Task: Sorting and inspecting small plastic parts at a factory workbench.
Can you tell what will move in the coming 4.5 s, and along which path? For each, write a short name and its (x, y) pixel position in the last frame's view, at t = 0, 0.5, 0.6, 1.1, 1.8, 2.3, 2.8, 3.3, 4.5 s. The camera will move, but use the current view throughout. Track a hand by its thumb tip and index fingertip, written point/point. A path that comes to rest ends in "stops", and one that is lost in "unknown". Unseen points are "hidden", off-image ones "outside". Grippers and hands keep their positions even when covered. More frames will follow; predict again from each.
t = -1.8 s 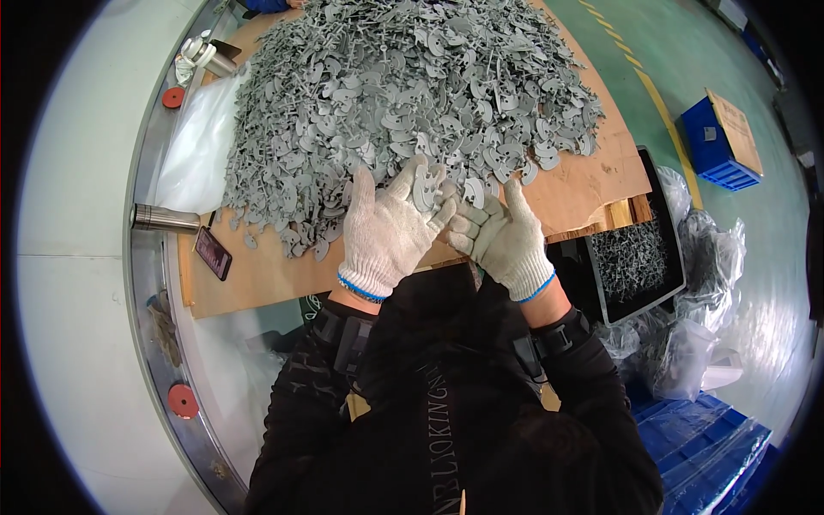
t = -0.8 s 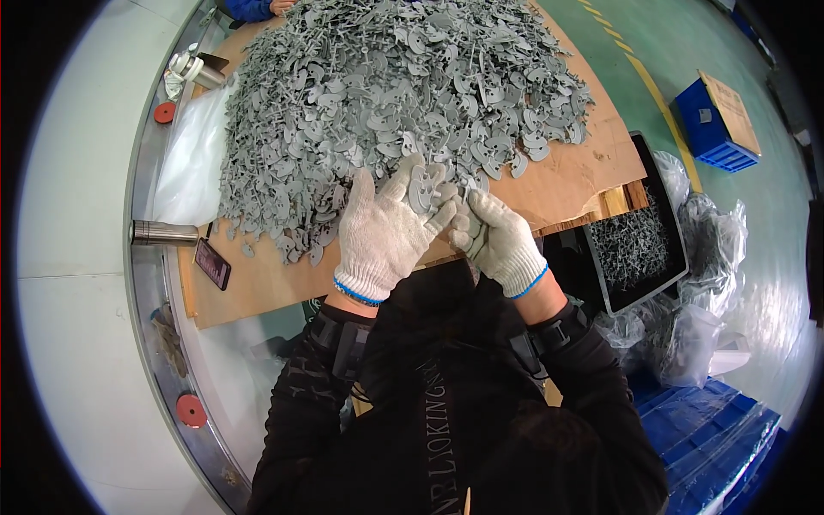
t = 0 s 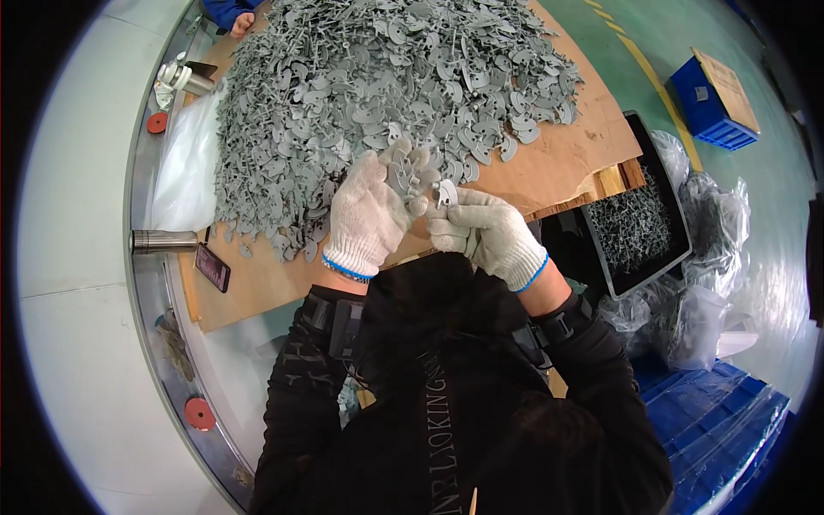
handful of grey plastic parts: (407, 175) (423, 182) (423, 183) (409, 180) (427, 191) (431, 196) (424, 194) (426, 221) (415, 203)
left hand: (362, 151)/(405, 143) (390, 157)/(428, 156) (388, 158)/(428, 156) (373, 159)/(412, 153) (401, 164)/(439, 163) (407, 169)/(443, 170) (395, 168)/(434, 170) (417, 202)/(428, 188) (412, 199)/(413, 180)
right hand: (454, 206)/(432, 198) (460, 196)/(440, 205) (465, 196)/(444, 207) (454, 212)/(431, 205) (465, 194)/(444, 204) (461, 200)/(442, 205) (456, 195)/(437, 194) (464, 182)/(446, 181) (459, 178)/(444, 191)

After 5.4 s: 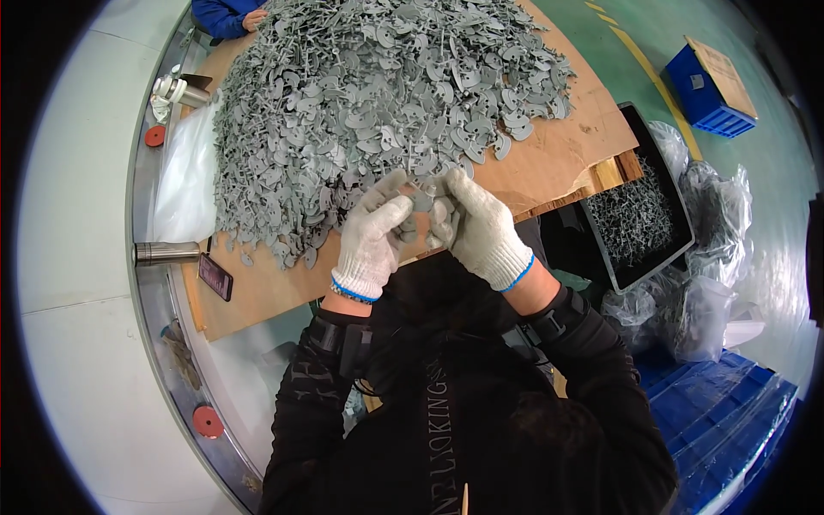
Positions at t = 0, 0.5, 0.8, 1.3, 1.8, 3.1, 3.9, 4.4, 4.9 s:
handful of grey plastic parts: (415, 203) (417, 218) (414, 223) (397, 214) (383, 230) (399, 227) (399, 211) (411, 206) (410, 222)
flat grey plastic parts: (435, 188) (430, 202) (435, 199) (443, 194) (428, 220) (423, 231) (451, 225) (457, 186) (427, 205)
left hand: (399, 199)/(405, 175) (409, 198)/(419, 174) (412, 205)/(427, 185) (408, 211)/(387, 173) (401, 224)/(383, 193) (396, 240)/(392, 194) (394, 226)/(391, 192) (400, 213)/(397, 188) (403, 216)/(403, 191)
right hand: (452, 173)/(432, 186) (445, 182)/(429, 197) (440, 181)/(428, 197) (468, 180)/(444, 191) (442, 207)/(433, 202) (419, 246)/(419, 213) (456, 228)/(447, 217) (463, 192)/(454, 184) (444, 194)/(431, 189)

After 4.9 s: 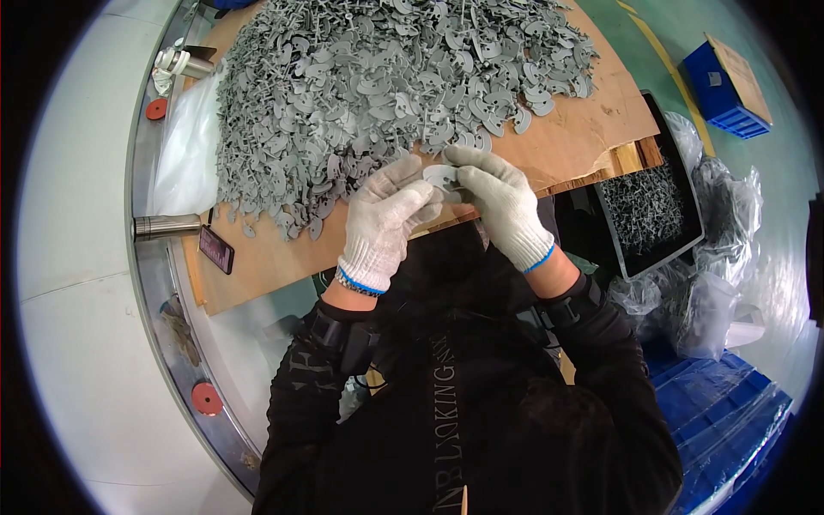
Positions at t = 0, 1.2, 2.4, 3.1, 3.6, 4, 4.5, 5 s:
handful of grey plastic parts: (425, 193) (443, 183) (436, 194) (445, 190) (413, 288) hidden hidden hidden
flat grey plastic parts: (443, 176) (460, 190) (457, 180) (458, 181) (483, 175) hidden hidden hidden
left hand: (418, 185)/(418, 160) (443, 195)/(436, 167) (440, 203)/(440, 182) (440, 197)/(442, 180) (407, 278)/(413, 274) (429, 254)/(431, 254) (434, 245)/(431, 242) (394, 240)/(396, 232)
right hand: (462, 166)/(448, 160) (472, 156)/(449, 169) (451, 180)/(446, 160) (469, 160)/(448, 160) (490, 188)/(490, 181) (494, 192)/(502, 198) (460, 195)/(458, 177) (406, 221)/(404, 228)

